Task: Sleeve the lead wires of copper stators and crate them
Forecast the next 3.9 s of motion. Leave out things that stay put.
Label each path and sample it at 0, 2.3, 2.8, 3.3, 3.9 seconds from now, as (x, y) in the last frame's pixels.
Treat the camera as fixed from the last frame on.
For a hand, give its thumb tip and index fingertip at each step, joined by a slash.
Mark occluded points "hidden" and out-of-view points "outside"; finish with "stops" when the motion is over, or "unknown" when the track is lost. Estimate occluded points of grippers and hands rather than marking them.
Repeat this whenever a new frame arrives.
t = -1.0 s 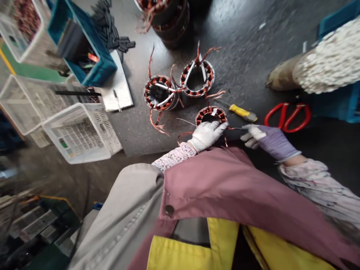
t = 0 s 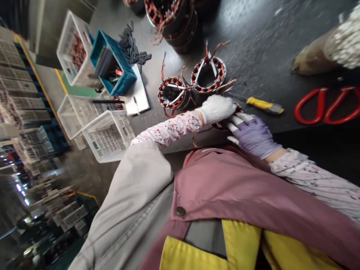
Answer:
copper-wound stator: (226, 116) (224, 124) (224, 124) (229, 118) (228, 121)
short black sleeve: hidden (241, 115) (241, 115) (243, 106) (240, 108)
left hand: (230, 107)/(228, 109) (187, 155)/(184, 151) (197, 142)/(194, 135) (232, 129)/(231, 122) (229, 129)/(228, 113)
right hand: (228, 134)/(226, 125) outside unknown

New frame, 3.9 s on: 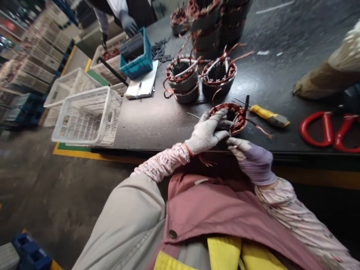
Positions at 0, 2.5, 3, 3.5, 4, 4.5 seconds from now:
copper-wound stator: (228, 120) (232, 125) (232, 125) (238, 119) stops
short black sleeve: (247, 102) (240, 105) (240, 104) (241, 98) stops
long white sleeve: hidden (293, 141) (293, 139) (303, 122) (304, 122) (306, 122)
left hand: (227, 133)/(229, 114) (221, 137)/(230, 136) (225, 138)/(232, 137) (235, 134)/(239, 128) (234, 134)/(239, 122) (238, 133)/(242, 131)

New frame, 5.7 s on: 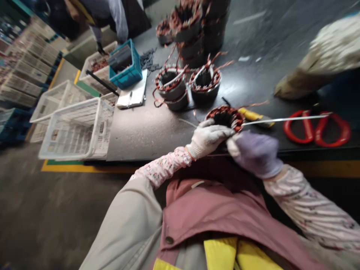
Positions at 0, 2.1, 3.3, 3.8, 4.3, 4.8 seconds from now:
long white sleeve: (286, 119) (260, 91) (257, 89) (258, 88) (258, 87) (257, 90)
long white sleeve: hidden hidden (238, 160) (237, 160) (226, 148) (232, 149)
left hand: (227, 138)/(231, 135) (218, 142)/(225, 137) (222, 142)/(228, 128) stops

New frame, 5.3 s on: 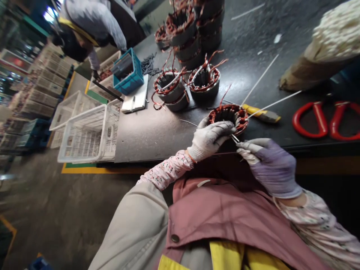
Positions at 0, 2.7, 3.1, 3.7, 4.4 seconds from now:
copper-wound stator: (228, 121) (226, 122) (226, 128) stops
red-handled scissors: (327, 115) hidden (334, 164) (266, 157) (280, 141)
long white sleeve: (260, 79) (250, 79) (256, 84) (256, 83) hidden
long white sleeve: (274, 103) (270, 98) (276, 102) (274, 103) (265, 91)
long white sleeve: (235, 140) (256, 143) (258, 147) (240, 118) hidden
left hand: (229, 135)/(231, 127) (222, 141)/(229, 126) (223, 145)/(227, 131) (221, 145)/(226, 131) (215, 145)/(223, 133)

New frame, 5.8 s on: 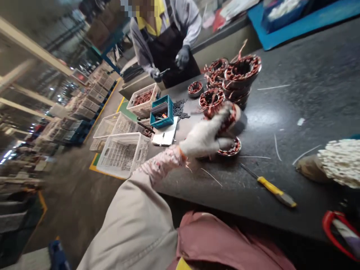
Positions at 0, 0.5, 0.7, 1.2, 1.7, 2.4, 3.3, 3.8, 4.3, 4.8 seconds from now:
copper-wound stator: (223, 117) (216, 97) (214, 92) (213, 88) stops
copper-wound stator: (229, 147) (229, 147) (229, 147) (229, 147) (230, 145) (224, 163) (213, 182) (222, 181) (223, 182) (224, 183)
yellow-handled awl: (272, 189) (271, 187) (255, 172) (263, 178) (269, 181) (278, 185) (287, 185) stops

